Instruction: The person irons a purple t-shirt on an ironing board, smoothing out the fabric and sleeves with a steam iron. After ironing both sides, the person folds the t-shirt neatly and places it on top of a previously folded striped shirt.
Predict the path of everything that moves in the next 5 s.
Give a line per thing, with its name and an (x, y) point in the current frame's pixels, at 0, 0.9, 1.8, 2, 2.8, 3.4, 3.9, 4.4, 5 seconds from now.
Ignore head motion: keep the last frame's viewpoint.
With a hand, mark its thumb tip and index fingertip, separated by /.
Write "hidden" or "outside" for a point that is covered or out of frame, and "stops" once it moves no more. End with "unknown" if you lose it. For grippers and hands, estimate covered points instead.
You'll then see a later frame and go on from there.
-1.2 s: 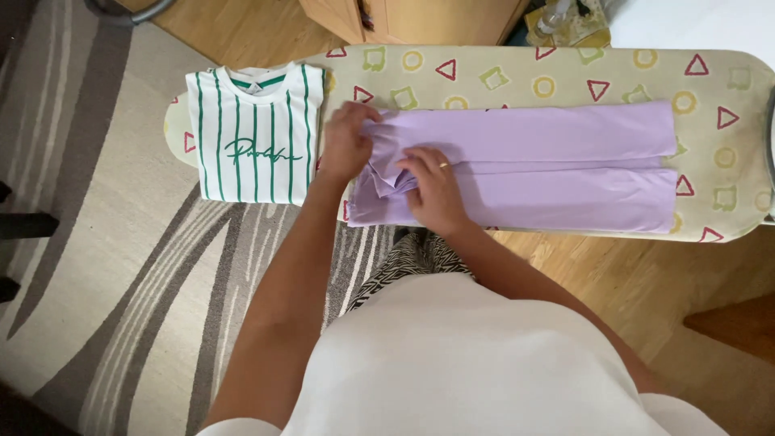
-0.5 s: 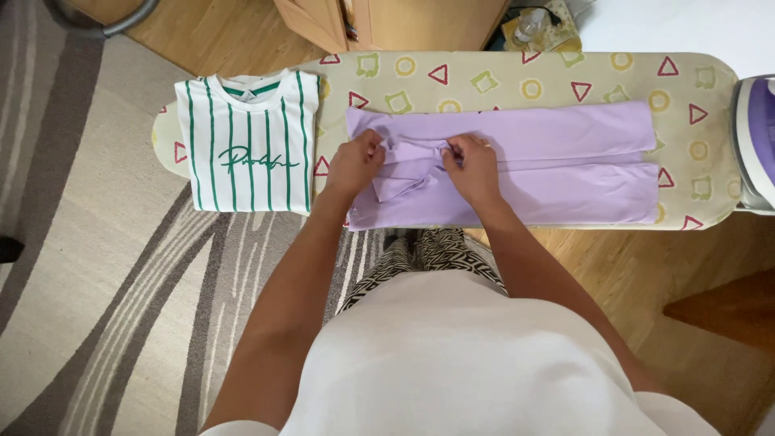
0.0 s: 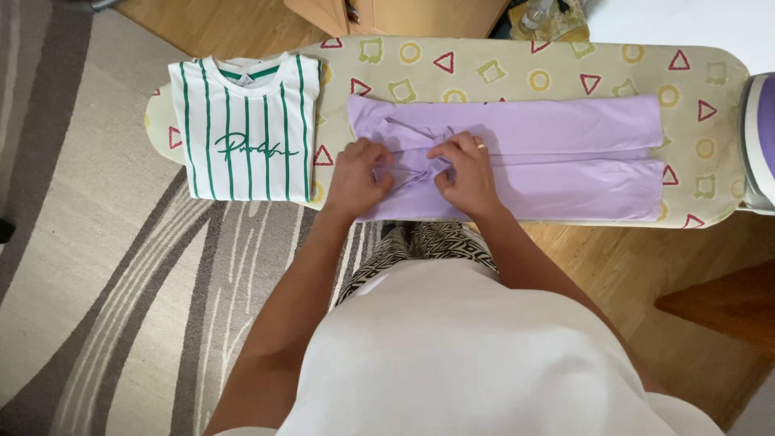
purple t-shirt: (506, 160) (503, 164) (538, 155) (570, 158) (595, 163) (598, 160) (586, 163) (601, 159) (601, 154)
left hand: (388, 176)/(383, 159) (403, 157)/(402, 123) (408, 92)/(420, 79) (521, 70)/(519, 70) (653, 102)/(638, 106) (632, 88)/(602, 95) (540, 110)/(518, 108) (575, 133)/(584, 105) (544, 200)/(515, 170)
right hand: (443, 172)/(434, 158) (417, 169)/(410, 134) (467, 169)/(445, 164) (560, 181)/(552, 163) (655, 211)/(640, 199) (711, 172)/(700, 171) (613, 129)/(635, 93) (571, 148)/(581, 112) (608, 206)/(601, 177)

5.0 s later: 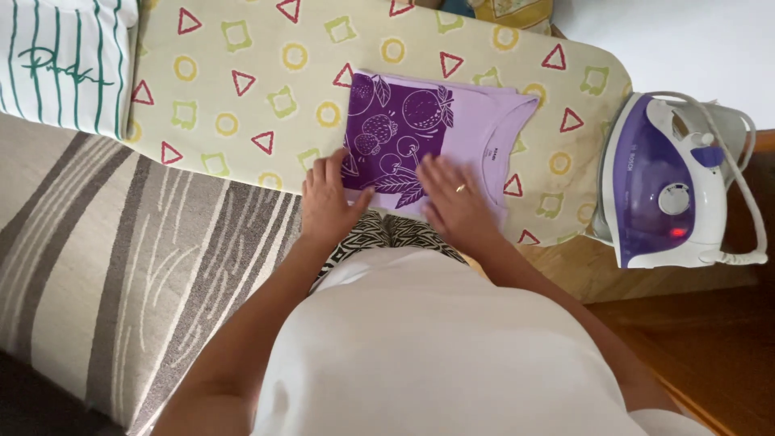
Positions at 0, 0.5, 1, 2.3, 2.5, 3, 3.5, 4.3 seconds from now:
left hand: (370, 186)/(341, 147) (345, 188)/(345, 200) (339, 194)/(332, 206) (460, 145)/(465, 101) (466, 145)/(470, 101) (436, 144)/(445, 103) (378, 186)/(361, 136) (348, 192)/(334, 198)
right hand: (423, 205)/(421, 173) (373, 78)/(370, 68) (355, 74)/(357, 67) (512, 98)/(514, 98) (515, 99)/(517, 101) (415, 161)/(432, 121) (459, 198)/(487, 162) (386, 225)/(366, 222)

